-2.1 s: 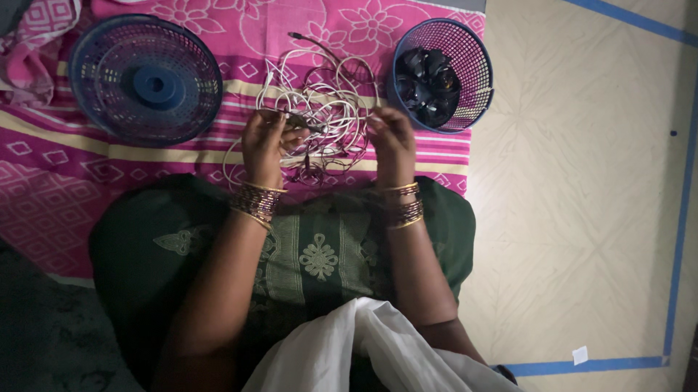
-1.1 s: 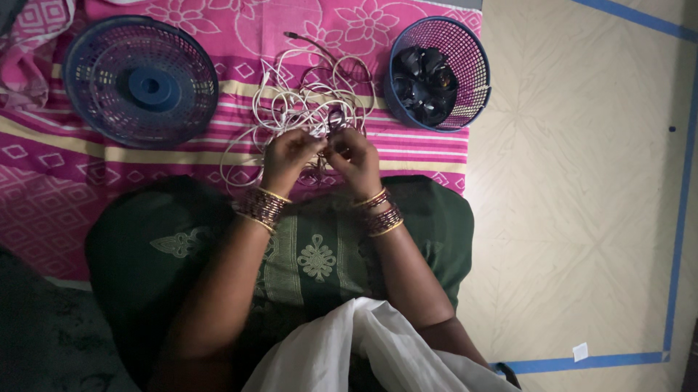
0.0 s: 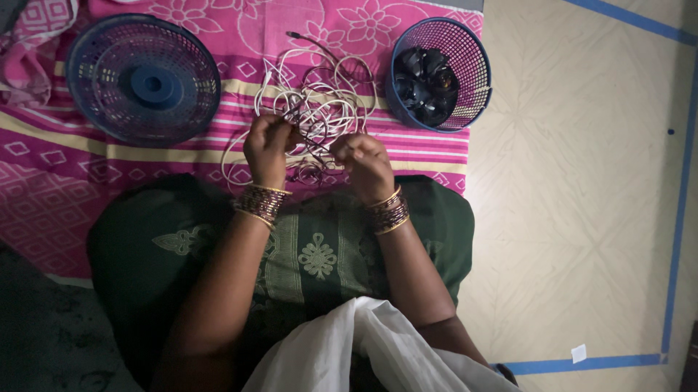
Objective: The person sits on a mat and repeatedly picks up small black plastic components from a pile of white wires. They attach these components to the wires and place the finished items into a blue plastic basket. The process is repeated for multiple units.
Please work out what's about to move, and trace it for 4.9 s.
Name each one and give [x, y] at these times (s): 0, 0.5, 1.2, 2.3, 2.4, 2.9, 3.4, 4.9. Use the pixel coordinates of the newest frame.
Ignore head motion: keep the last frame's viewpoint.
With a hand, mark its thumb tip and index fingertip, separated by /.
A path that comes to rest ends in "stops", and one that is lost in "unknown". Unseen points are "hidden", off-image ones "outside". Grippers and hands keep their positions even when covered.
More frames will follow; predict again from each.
thin black earphone cable: [308, 137] [310, 127] [317, 144] [323, 127] [324, 126] [319, 161] [325, 163] [327, 170]
left hand: [284, 124]/[284, 121] [263, 115]/[268, 107] [307, 126]/[315, 117] [288, 120]/[286, 108] [285, 119]/[286, 112] [235, 106]/[235, 104] [290, 117]/[280, 99] [259, 132]/[250, 135]
right hand: [358, 151]/[346, 147] [411, 122]/[398, 116] [319, 153]/[326, 133] [384, 134]/[375, 142] [393, 134]/[383, 141] [426, 127]/[420, 131] [379, 123]/[373, 126] [430, 110]/[422, 119]

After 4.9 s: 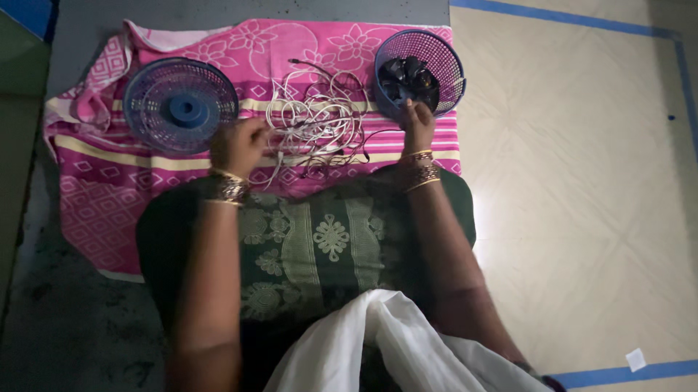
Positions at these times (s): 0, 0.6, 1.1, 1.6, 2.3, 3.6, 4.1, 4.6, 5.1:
thin black earphone cable: [329, 159] [335, 155] [321, 161] [317, 159] [314, 160] [320, 161] [311, 163] [308, 166] [321, 161]
left hand: [270, 128]/[264, 133] [227, 121]/[224, 140] [303, 153]/[306, 149] [304, 150]/[305, 148] [308, 157]/[306, 156] [318, 161]/[322, 146] [265, 125]/[272, 132] [258, 123]/[243, 126] [322, 159]/[317, 154]
right hand: [410, 102]/[406, 111] [455, 111]/[445, 118] [335, 144]/[335, 122] [329, 142]/[333, 139] [318, 162]/[318, 157] [322, 160]/[320, 154] [338, 137]/[337, 143] [337, 139]/[338, 141] [324, 162]/[325, 156]

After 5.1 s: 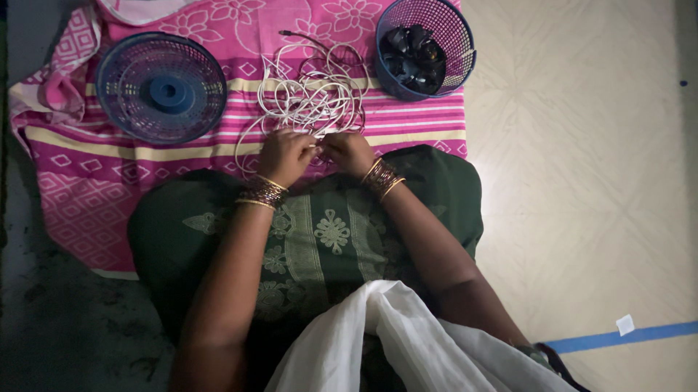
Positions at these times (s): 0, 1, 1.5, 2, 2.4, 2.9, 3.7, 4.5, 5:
thin black earphone cable: [318, 150] [305, 157] [318, 151] [306, 153] [299, 154] [308, 155] [307, 157] [313, 158] [313, 157]
left hand: [319, 149]/[314, 144] [211, 110]/[218, 122] [318, 157]/[316, 150] [259, 117]/[268, 125] [179, 117]/[196, 124] [280, 124]/[237, 105] [271, 120]/[274, 127] [296, 131]/[285, 129] [305, 135]/[291, 132]
right hand: [322, 151]/[322, 144] [344, 122]/[342, 129] [321, 148]/[324, 145] [326, 137]/[327, 141] [333, 132]/[334, 137] [335, 132]/[336, 134] [332, 135]/[335, 138] [328, 139]/[329, 145] [327, 145]/[330, 145]

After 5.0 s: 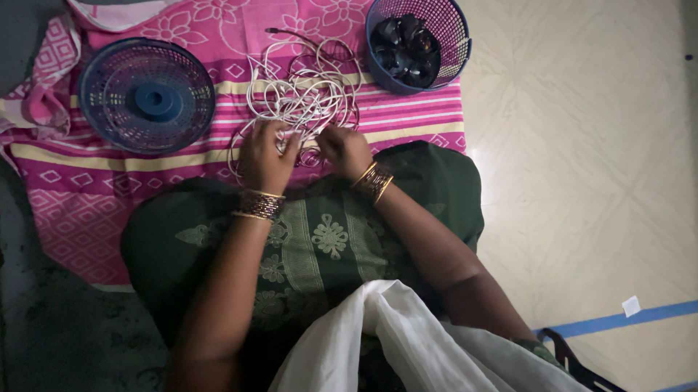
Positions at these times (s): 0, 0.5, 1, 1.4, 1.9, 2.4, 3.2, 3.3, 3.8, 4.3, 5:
thin black earphone cable: [308, 155] [303, 143] [294, 158] [316, 156] [297, 157] [267, 151] [305, 150] [306, 151] [298, 140] [283, 136] [307, 161]
left hand: [297, 134]/[283, 130] [317, 150]/[329, 153] [288, 130]/[298, 141] [318, 161]/[321, 175] [253, 121]/[264, 132] [190, 121]/[185, 94] [294, 154]/[307, 153] [298, 152]/[312, 157] [288, 139]/[301, 128] [282, 126]/[279, 100] [306, 155]/[313, 157]
right hand: [321, 141]/[325, 140] [318, 140]/[323, 138] [307, 165]/[307, 155] [325, 167]/[306, 147] [331, 135]/[328, 137] [321, 150]/[319, 153] [342, 133]/[341, 136] [344, 127]/[343, 130] [318, 141]/[317, 139] [301, 167]/[296, 153] [312, 165]/[313, 157]

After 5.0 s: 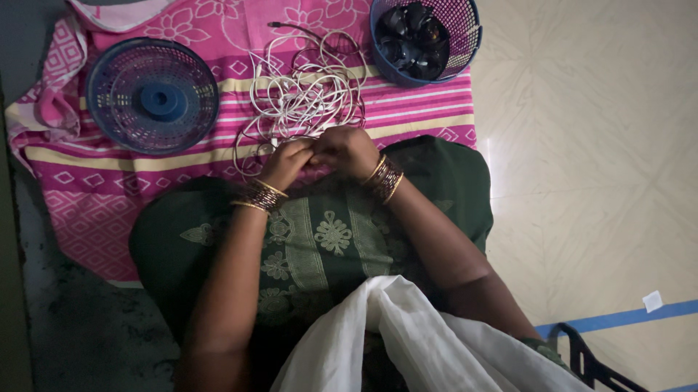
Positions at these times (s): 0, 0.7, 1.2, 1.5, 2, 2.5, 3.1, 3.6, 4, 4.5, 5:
thin black earphone cable: [312, 156] [320, 150] [277, 127] [263, 122] [297, 135] [296, 134] [305, 136] [306, 134] [310, 135] stops
left hand: [311, 149]/[319, 151] [314, 149]/[320, 163] [266, 124]/[280, 94] [251, 115]/[255, 92] [310, 154]/[302, 116] [297, 143]/[298, 109] [305, 148]/[304, 116] [291, 130]/[305, 110] [304, 140]/[311, 115] [311, 144]/[310, 115] [316, 158]/[313, 114]
right hand: [316, 160]/[317, 152] [331, 140]/[329, 140] [313, 161]/[305, 158] [311, 167]/[303, 161] [324, 147]/[322, 141] [322, 147]/[327, 136] [312, 148]/[313, 134] [311, 156]/[318, 142] [316, 145]/[318, 134] [322, 143]/[327, 137] [322, 149]/[324, 147]

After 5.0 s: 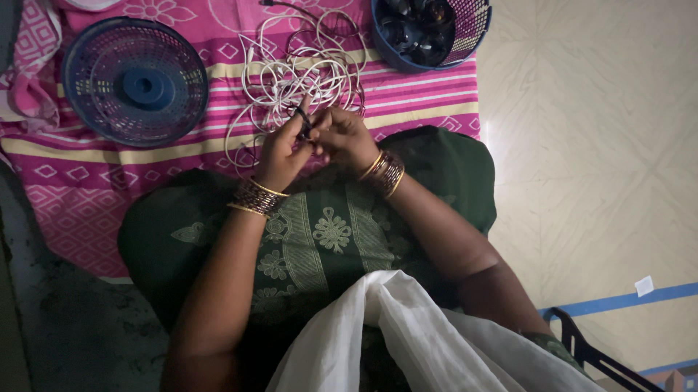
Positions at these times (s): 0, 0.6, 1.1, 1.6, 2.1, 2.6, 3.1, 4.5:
thin black earphone cable: [304, 123] [307, 125] [309, 125] [307, 129] [306, 130] [305, 133] [310, 130] [282, 118]
left hand: [310, 143]/[307, 95] [301, 135]/[308, 103] [304, 134]/[312, 102] [305, 136]/[315, 112] [303, 138]/[312, 114] [302, 135]/[311, 115] [308, 143]/[317, 116] [282, 115]/[288, 98]
right hand: [316, 132]/[319, 130] [320, 124]/[321, 118] [311, 135]/[316, 119] [321, 140]/[312, 128] [318, 144]/[313, 132] [315, 140]/[314, 129] [315, 144]/[318, 127] [310, 154]/[307, 151]

